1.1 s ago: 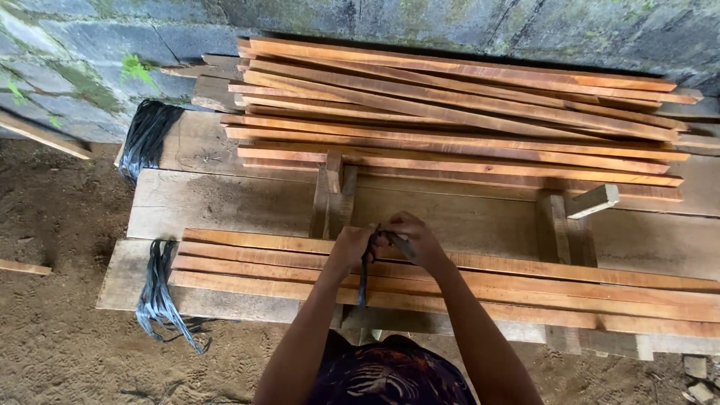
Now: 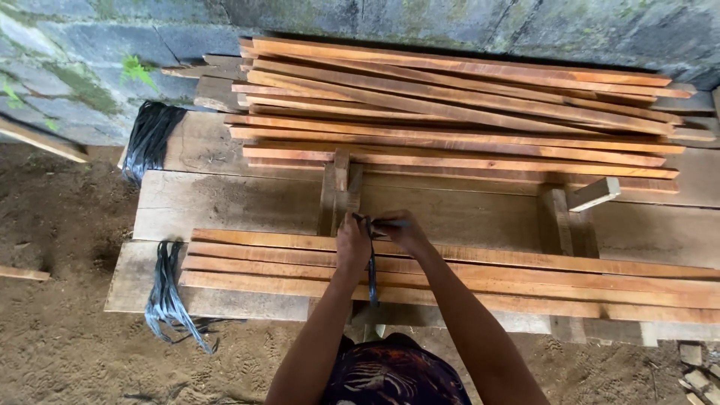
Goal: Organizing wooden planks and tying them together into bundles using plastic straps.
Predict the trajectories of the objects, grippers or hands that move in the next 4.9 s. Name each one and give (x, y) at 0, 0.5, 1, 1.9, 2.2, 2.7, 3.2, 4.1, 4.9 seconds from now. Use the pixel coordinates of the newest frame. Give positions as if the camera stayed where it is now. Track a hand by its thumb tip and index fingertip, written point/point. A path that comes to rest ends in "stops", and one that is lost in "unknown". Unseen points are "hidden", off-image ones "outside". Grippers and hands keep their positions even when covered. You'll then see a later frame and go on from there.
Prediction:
left hand: (364, 221)/(357, 214) (369, 219)/(371, 220) (348, 254)/(342, 248) (359, 228)/(360, 238) (359, 230)/(361, 247) (354, 235)/(359, 234) (353, 211)/(357, 234) (366, 239)/(357, 261) (363, 232)/(357, 257)
right hand: (375, 227)/(371, 217) (391, 226)/(390, 223) (407, 220)/(408, 219) (387, 189)/(383, 196) (371, 217)/(375, 204) (371, 204)/(372, 209) (382, 201)/(378, 209) (370, 229)/(375, 234) (366, 204)/(376, 213)

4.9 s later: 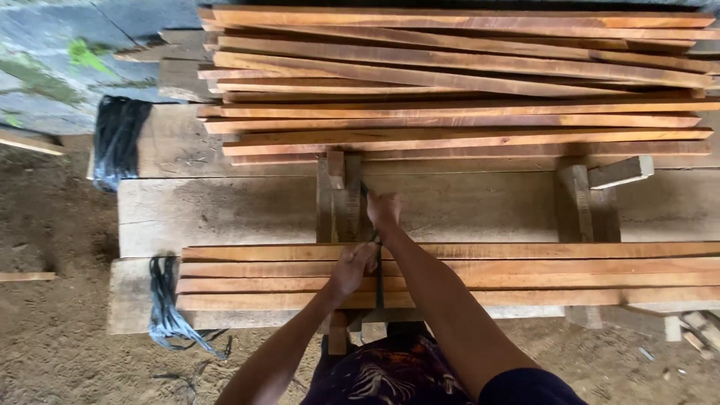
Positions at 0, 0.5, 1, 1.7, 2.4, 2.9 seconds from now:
black plastic strap: (378, 247) (386, 250) (387, 255) (386, 259) (389, 258) (390, 266)
left hand: (372, 239)/(368, 267) (379, 246)/(377, 273) (366, 250)/(371, 271) (378, 257)/(376, 284) (380, 219)/(379, 232) (385, 230)/(381, 235)
right hand: (371, 193)/(382, 200) (376, 198)/(383, 208) (387, 193)/(389, 209) (384, 207)/(384, 219) (412, 253)/(412, 264) (398, 277)/(388, 257)

